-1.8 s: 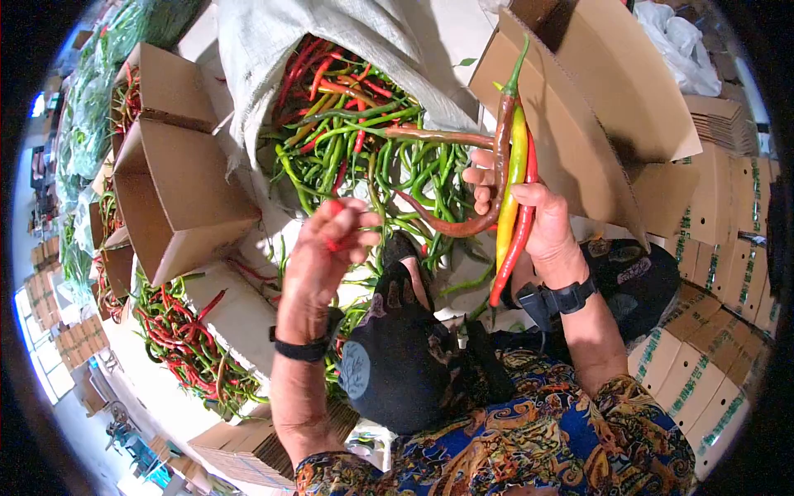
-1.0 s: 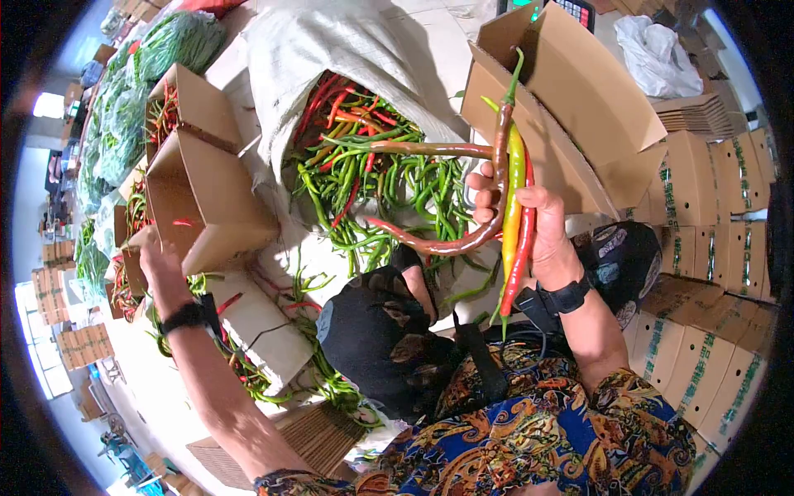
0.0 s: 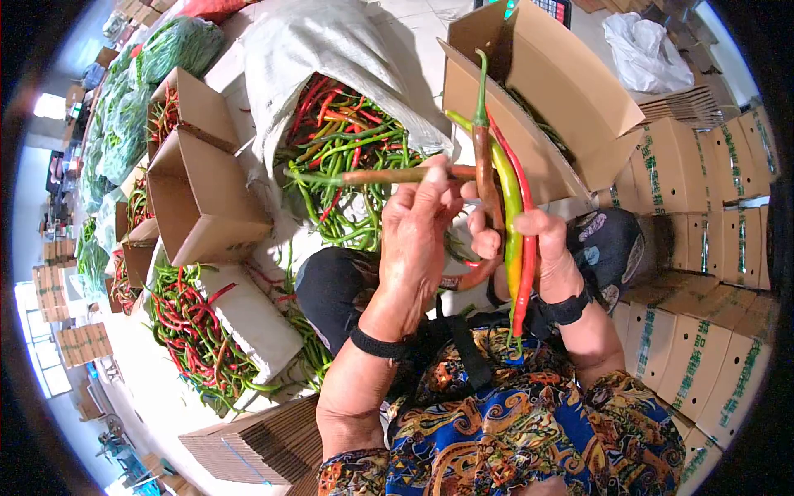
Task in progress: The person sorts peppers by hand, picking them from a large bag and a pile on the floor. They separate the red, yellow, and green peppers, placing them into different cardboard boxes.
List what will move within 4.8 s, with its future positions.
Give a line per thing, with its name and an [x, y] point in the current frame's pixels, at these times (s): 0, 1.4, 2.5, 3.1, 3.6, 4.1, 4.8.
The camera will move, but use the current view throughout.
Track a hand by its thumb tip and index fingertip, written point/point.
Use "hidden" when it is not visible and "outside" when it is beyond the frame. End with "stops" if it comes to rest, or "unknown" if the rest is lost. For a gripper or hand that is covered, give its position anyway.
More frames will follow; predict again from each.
bunch of red, yellow and brown peppers: [502, 205] [419, 231] [388, 229] [118, 211] hidden hidden hidden
bunch of orange, red and dark green peppers: hidden hidden hidden hidden [331, 119] [331, 119] [351, 107]
left hand: [433, 170]/[449, 167] [421, 217]/[433, 178] [405, 228]/[387, 177] [108, 199]/[115, 195] [321, 184]/[317, 170] [361, 191]/[364, 183] [327, 150]/[317, 133]
right hand: [529, 219]/[468, 194] [555, 209]/[552, 188] [550, 249]/[548, 161] [414, 205]/[406, 201] [391, 175]/[387, 160] [409, 186]/[402, 184] [373, 126]/[371, 121]

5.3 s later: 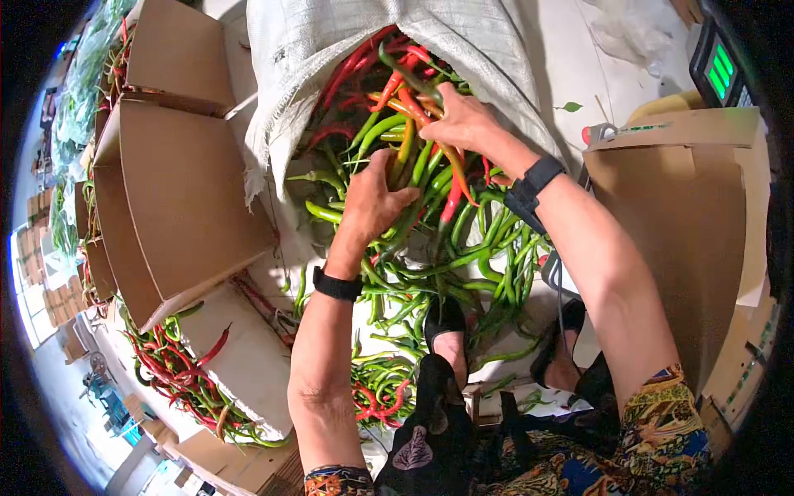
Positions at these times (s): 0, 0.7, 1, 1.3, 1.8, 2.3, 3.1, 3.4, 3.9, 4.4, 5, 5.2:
bunch of orange, red and dark green peppers: [424, 114] [517, 234] [524, 246] [495, 276] [497, 277] [514, 278] [506, 287] [511, 293] [577, 303] [599, 325] [701, 374] [743, 361]
bunch of yellow-green and orange peppers: [403, 155] [410, 269] [403, 279] [438, 265] [439, 264] [339, 292] [462, 258] [474, 259] [433, 278] [528, 314] [656, 451] [648, 470]
left hand: [411, 190]/[394, 154] [427, 320]/[429, 294] [439, 310]/[440, 290] [464, 273]/[468, 254] [467, 281]/[470, 272] [375, 305]/[377, 294] [489, 278]/[485, 271] [511, 277]/[503, 269] [478, 314]/[465, 279] [556, 358]/[553, 325] [621, 475]/[615, 464] [602, 488]/outside
right hand: [423, 137]/[446, 103] [533, 240]/[516, 207] [536, 249]/[518, 220] [497, 290]/[485, 256] [509, 284]/[492, 264] [517, 276]/[506, 274] [501, 299]/[494, 282] [506, 319]/[501, 295] [578, 272]/[558, 257] [588, 304]/[574, 279] [722, 361]/[717, 351] unknown

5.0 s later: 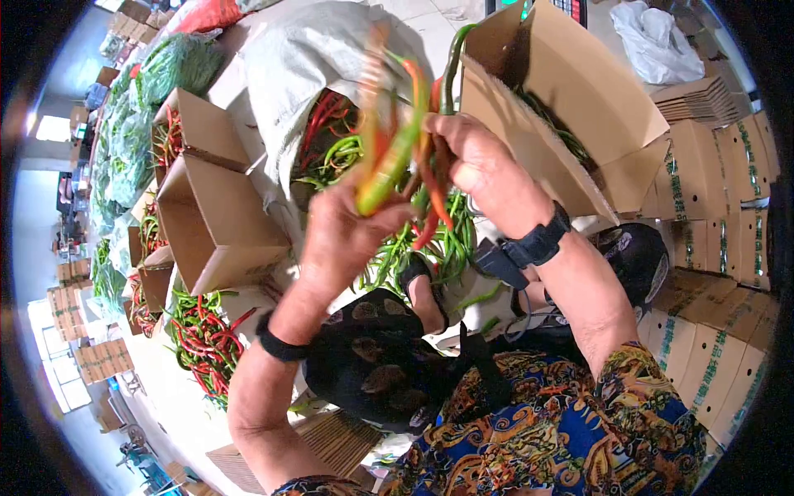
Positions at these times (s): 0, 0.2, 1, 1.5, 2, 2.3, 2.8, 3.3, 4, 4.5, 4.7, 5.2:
bunch of orange, red and dark green peppers: [434, 136] [422, 103] [534, 129] [481, 262] [520, 245] [499, 260] [502, 230] [500, 238] [489, 244] [487, 259] [486, 256] [496, 252]
bunch of yellow-green and orange peppers: [382, 161] [394, 176] [366, 311] [460, 234] hidden hidden hidden hidden [468, 216] [441, 272] [428, 270] [429, 282]
curved orange-red pepper: hidden hidden hidden hidden [448, 161] [442, 172] [179, 308] [325, 365] hidden hidden hidden hidden
long red pepper: hidden hidden [432, 308] hidden hidden hidden [314, 343] hidden hidden hidden hidden hidden
left hand: [413, 209]/[395, 197] [415, 231]/[382, 207] [424, 338]/[421, 293] [439, 266]/[459, 212] [407, 308]/[416, 285] [440, 254]/[440, 224] [217, 377]/[211, 357] [294, 420]/[285, 400] [492, 271]/[464, 227] [455, 267]/[457, 256] [451, 274]/[451, 266] [447, 286]/[452, 269]
right hand: [416, 117]/[415, 118] [391, 80]/[377, 95] [511, 144]/[499, 148] [465, 298]/[448, 235] [529, 252]/[483, 239] [507, 267]/[456, 242] [513, 212]/[470, 197] [525, 230]/[457, 192] [462, 279]/[464, 217] [492, 269]/[469, 236] [488, 259]/[471, 238] [493, 240]/[479, 222]

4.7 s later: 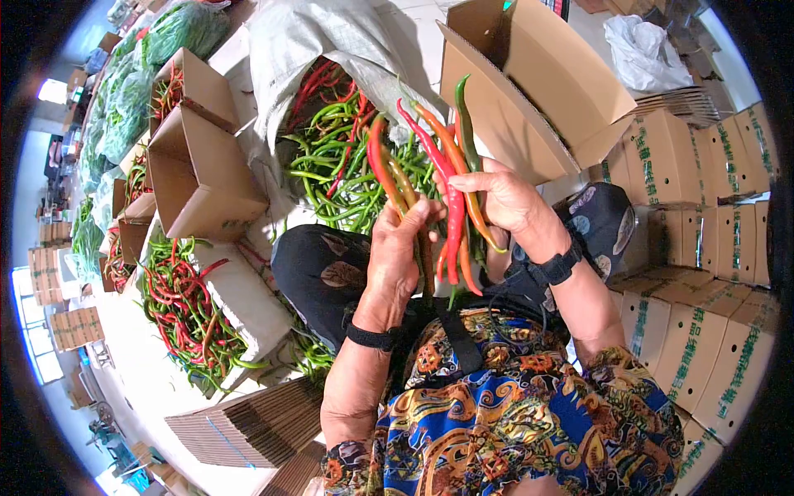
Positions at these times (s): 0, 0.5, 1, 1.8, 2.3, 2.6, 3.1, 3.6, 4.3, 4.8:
bunch of orange, red and dark green peppers: [457, 184] [466, 183] [478, 172] [430, 152] [188, 112] [112, 152] hidden hidden hidden hidden
bunch of yellow-green and orange peppers: [399, 196] [399, 207] [404, 207] [412, 147] [171, 119] [98, 145] hidden hidden hidden hidden
slender red pepper: hidden hidden hidden hidden hidden [339, 188] [339, 188] [339, 188] [376, 186] [265, 178]
bunch of orange and olive-green peppers: hidden hidden hidden hidden hidden hidden hidden hidden [373, 142] [400, 92]
left hand: [421, 201]/[422, 196] [417, 210]/[424, 198] [440, 228]/[442, 210] [466, 175]/[436, 145] [210, 103]/[216, 96] [116, 139]/[121, 141] [360, 165]/[349, 158] [368, 140]/[360, 133] [358, 176]/[355, 175] [270, 152]/[285, 156]
right hand: [457, 179]/[443, 165] [464, 169]/[452, 157] [463, 156]/[462, 151] [435, 140]/[414, 141] [410, 92]/[385, 92] [419, 148]/[412, 153] [377, 138]/[382, 140] [402, 95]/[407, 88] [383, 125]/[382, 127] [394, 101]/[394, 104]

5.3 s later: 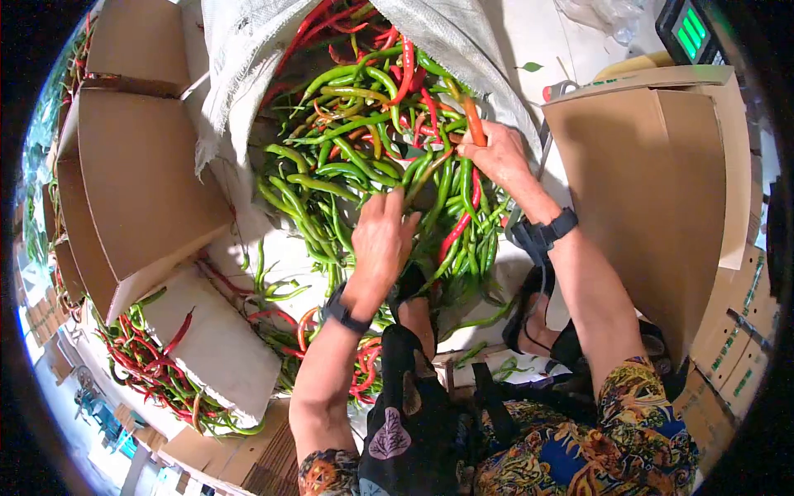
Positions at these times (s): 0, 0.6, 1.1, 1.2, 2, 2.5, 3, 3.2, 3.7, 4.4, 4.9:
long curved red pepper: [465, 221] [515, 190] [479, 213] [475, 221] [359, 311] [363, 351] stops
bunch of orange and olive-green peppers: [475, 128] [539, 187] [514, 223] [510, 227] [536, 213] [499, 195] [515, 102] [515, 103] [523, 134] [464, 239] [475, 245]
curved green pepper: hidden hidden hidden hidden hidden hidden hidden hidden hidden [354, 235] [380, 244]
left hand: [407, 214]/[401, 198] [380, 232]/[375, 220] [445, 235]/[463, 231] [443, 228]/[461, 225] [302, 269]/[310, 256] [357, 164]/[348, 133] [376, 202]/[370, 177] [334, 143]/[316, 119] [366, 223]/[352, 212] [425, 280]/[430, 266] [424, 282]/[417, 278]
right hand: [464, 149]/[472, 145] [507, 198]/[496, 203] [490, 238]/[472, 239] [485, 243]/[467, 239] [516, 208]/[523, 173] [469, 217]/[475, 206] [496, 111]/[496, 105] [497, 109]/[492, 107] [503, 141]/[506, 142] [444, 244]/[439, 230] [464, 246]/[460, 235]

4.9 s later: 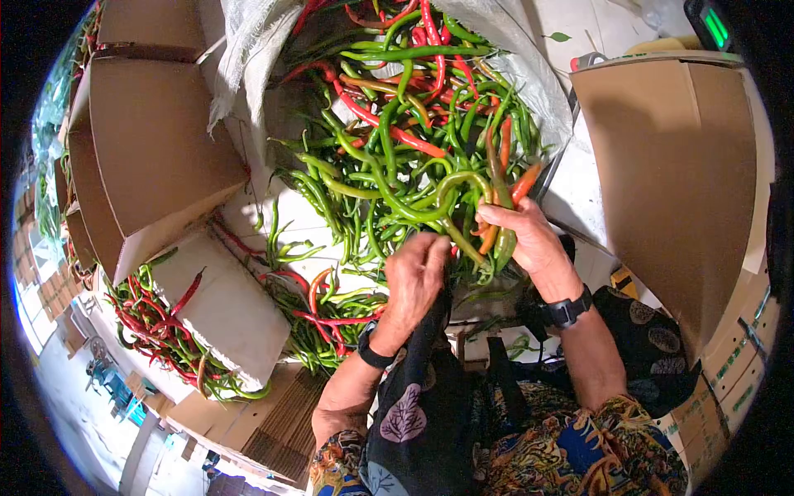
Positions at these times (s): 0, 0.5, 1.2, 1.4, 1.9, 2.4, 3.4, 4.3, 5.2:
bunch of orange and olive-green peppers: [496, 208] [507, 204] [553, 222] [536, 225] [569, 217] [584, 202] [578, 209] [532, 211] [563, 181]
curved green pepper: [397, 202] hidden hidden hidden [491, 263] [492, 266] [506, 294] hidden hidden
left hand: [441, 244]/[434, 240] [472, 291]/[472, 273] [403, 223]/[403, 205] [388, 144]/[388, 129] [465, 264]/[482, 239] [470, 259]/[489, 237] [499, 307]/[502, 272] [498, 256]/[502, 254] [443, 56]/[435, 53]
right hand: [485, 208]/[482, 197] [496, 211]/[498, 193] [551, 227]/[538, 219] [539, 223]/[528, 218] [559, 224]/[549, 210] [586, 193]/[570, 182] [570, 188]/[565, 184] [515, 213]/[509, 205] [545, 204]/[532, 170]

